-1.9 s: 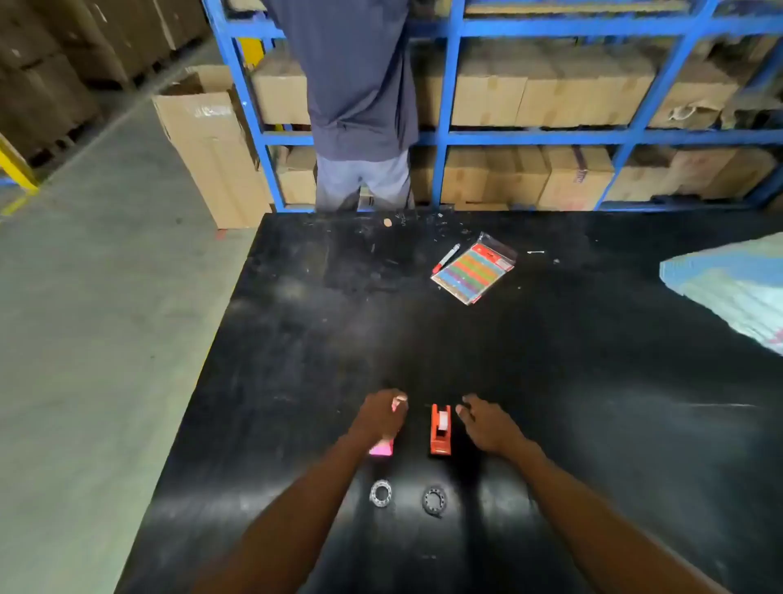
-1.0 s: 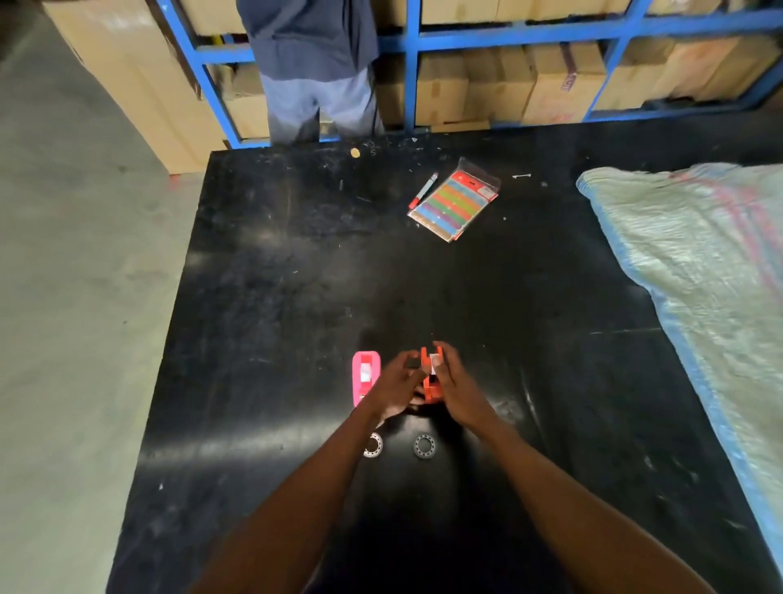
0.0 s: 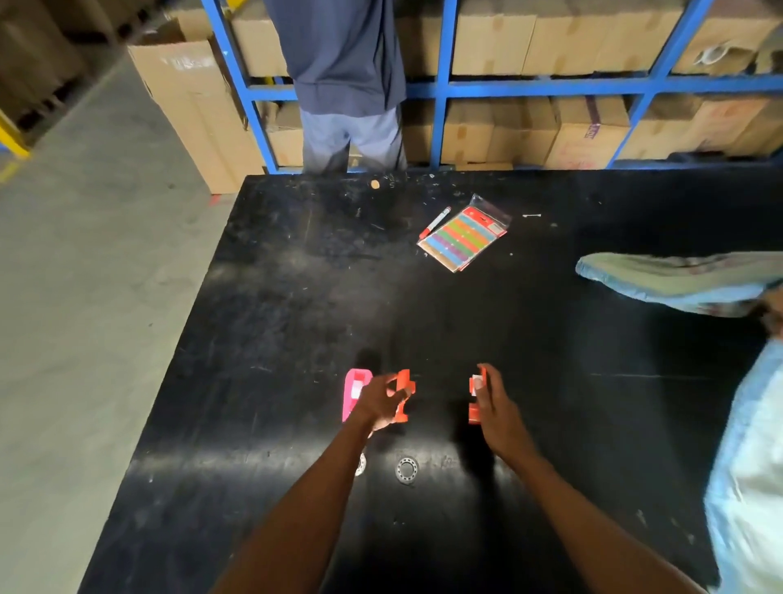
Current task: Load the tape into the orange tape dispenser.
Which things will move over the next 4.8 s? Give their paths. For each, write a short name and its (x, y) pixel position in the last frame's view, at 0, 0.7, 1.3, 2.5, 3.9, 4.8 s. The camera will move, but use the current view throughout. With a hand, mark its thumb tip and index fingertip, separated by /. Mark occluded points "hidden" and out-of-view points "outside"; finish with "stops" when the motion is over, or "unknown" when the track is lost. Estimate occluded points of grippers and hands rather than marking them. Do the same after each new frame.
orange tape dispenser body with spindle: (477, 397) (466, 415) (471, 417) (474, 451) (444, 462) (461, 412)
small clear tape roll: (475, 386) (460, 401) (466, 400) (449, 468) stops
small clear tape roll: (406, 469) (406, 469) (406, 469) (406, 469) (436, 446) (459, 396)
left hand: (412, 387)/(410, 382) (416, 398)/(389, 387) (467, 404)/(471, 399) (402, 497)/(410, 452) (436, 430)/(437, 442) (424, 397)/(407, 385)
right hand: (478, 380)/(478, 368) (469, 392)/(463, 377) (479, 395)/(468, 378) (483, 430)/(474, 411) (446, 433)/(431, 413) (469, 392)/(458, 378)

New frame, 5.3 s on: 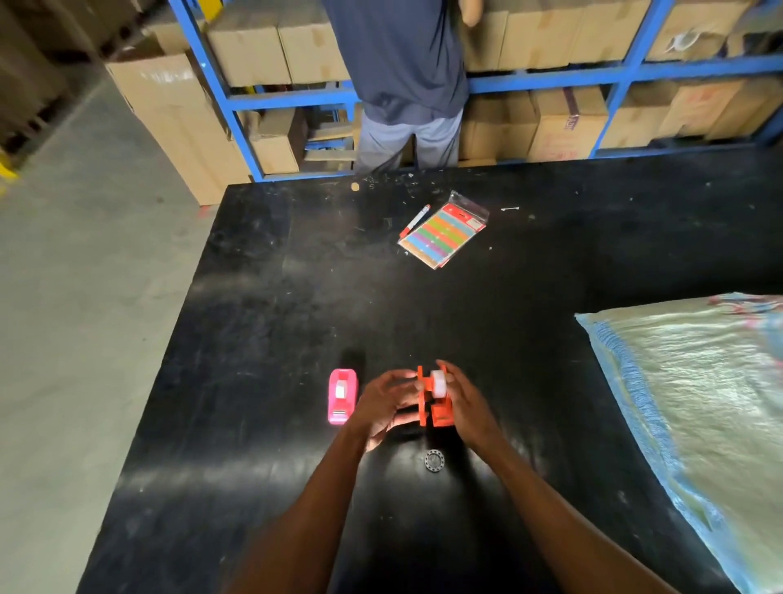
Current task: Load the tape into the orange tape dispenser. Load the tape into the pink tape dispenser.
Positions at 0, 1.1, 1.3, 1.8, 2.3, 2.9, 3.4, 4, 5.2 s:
orange tape dispenser body with spindle: (443, 399) (415, 391) (408, 396) (397, 388) (398, 389) (377, 367) (382, 368) (403, 391) (406, 399)
orange tape dispenser side half: (422, 397) (402, 394) (396, 398) (385, 385) (386, 387) (364, 368) (367, 367) (393, 390) (398, 400)
small clear tape roll: (438, 383) (409, 381) (404, 385) (393, 374) (390, 379) (368, 361) (372, 360) (399, 380) (402, 389)
left hand: (424, 386)/(419, 379) (395, 386)/(414, 388) (396, 385)/(416, 389) (379, 366)/(404, 374) (377, 374)/(404, 379) (351, 362)/(378, 379) (353, 361)/(385, 371) (386, 382)/(389, 383) (375, 411)/(377, 378)
right hand: (445, 377)/(434, 364) (422, 372)/(409, 360) (415, 373)/(406, 359) (393, 390)/(388, 367) (391, 371)/(392, 371) (370, 419)/(370, 418) (398, 392)/(393, 380) (412, 400)/(394, 391) (412, 390)/(411, 381)

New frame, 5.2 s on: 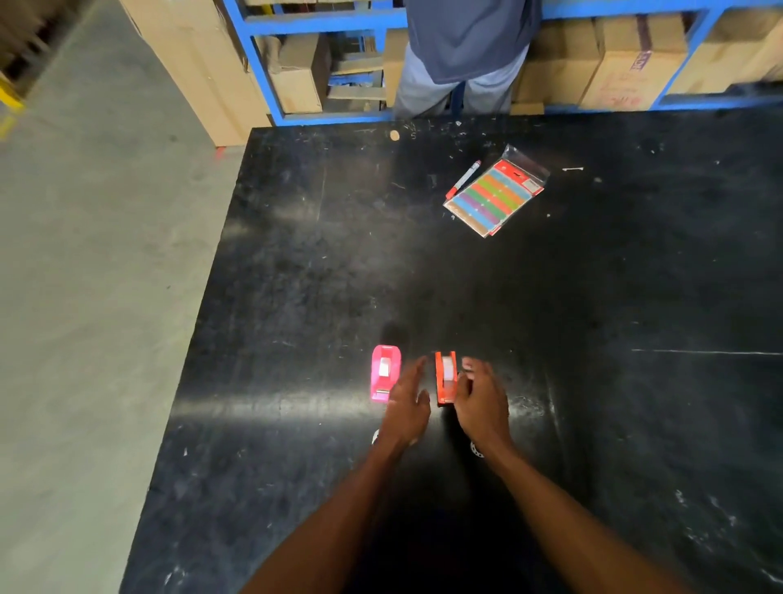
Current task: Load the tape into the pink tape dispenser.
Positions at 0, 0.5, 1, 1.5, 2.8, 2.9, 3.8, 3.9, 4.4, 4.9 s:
pink tape dispenser: (385, 372) (382, 374) (377, 374) (378, 376) (370, 386) stops
small clear tape roll: (377, 438) (377, 438) (377, 438) (377, 438) (377, 438) (377, 438) (374, 411) (376, 416) (381, 416) (373, 407)
small clear tape roll: (384, 366) (384, 367) (385, 368) (387, 372) (411, 440) stops
small clear plastic spindle: hidden hidden hidden hidden (351, 401) (349, 404) (357, 417) (360, 418) (369, 420) (360, 413)
left hand: (424, 395)/(425, 360) (382, 414)/(374, 343) (382, 407)/(379, 345) (380, 410)/(379, 342) (348, 407)/(354, 400) (342, 409)/(349, 403) (356, 421)/(364, 415) (361, 421)/(368, 417) (369, 428)/(374, 416) (360, 418)/(364, 408)
right hand: (464, 376)/(462, 365) (389, 378)/(384, 355) (383, 373)/(385, 367) (387, 377)/(384, 366) (410, 452)/(413, 440) (411, 457)/(413, 436) (364, 434)/(370, 402) (369, 440)/(372, 410) (378, 442)/(377, 410) (371, 429)/(368, 396)

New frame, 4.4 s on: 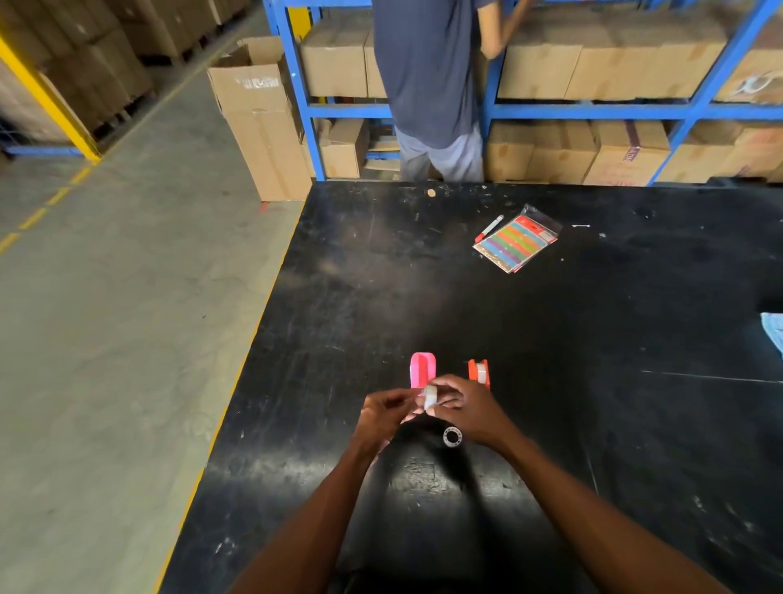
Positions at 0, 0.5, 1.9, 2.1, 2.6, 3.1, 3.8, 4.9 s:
small clear tape roll: (429, 397) (422, 391) (426, 368) stops
left hand: (422, 402)/(425, 395) (414, 395)/(415, 389) (422, 410)/(412, 350) (428, 401)/(421, 357) (424, 406)/(417, 351) (423, 407)/(417, 351) (422, 408)/(417, 351) (407, 409)/(404, 363)
right hand: (431, 413)/(429, 388) (422, 405)/(420, 379) (427, 374)/(425, 360) (426, 374)/(424, 365) (424, 372)/(425, 364) (430, 359)/(427, 362) (426, 392)/(426, 397) (461, 423)/(459, 426)

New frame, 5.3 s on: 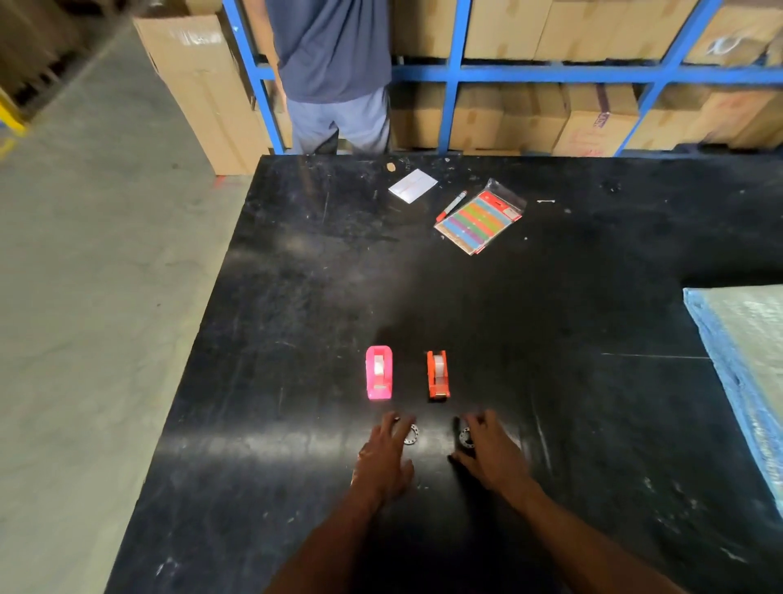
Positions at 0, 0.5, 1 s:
small clear tape roll: (467, 436) (451, 441) (340, 378)
small clear tape roll: (409, 434) (393, 438) (303, 383)
left hand: (409, 463)/(414, 420) (396, 443)/(397, 423) (307, 391)/(306, 369)
right hand: (453, 457)/(460, 423) (443, 444)/(436, 437) (345, 381)/(342, 368)

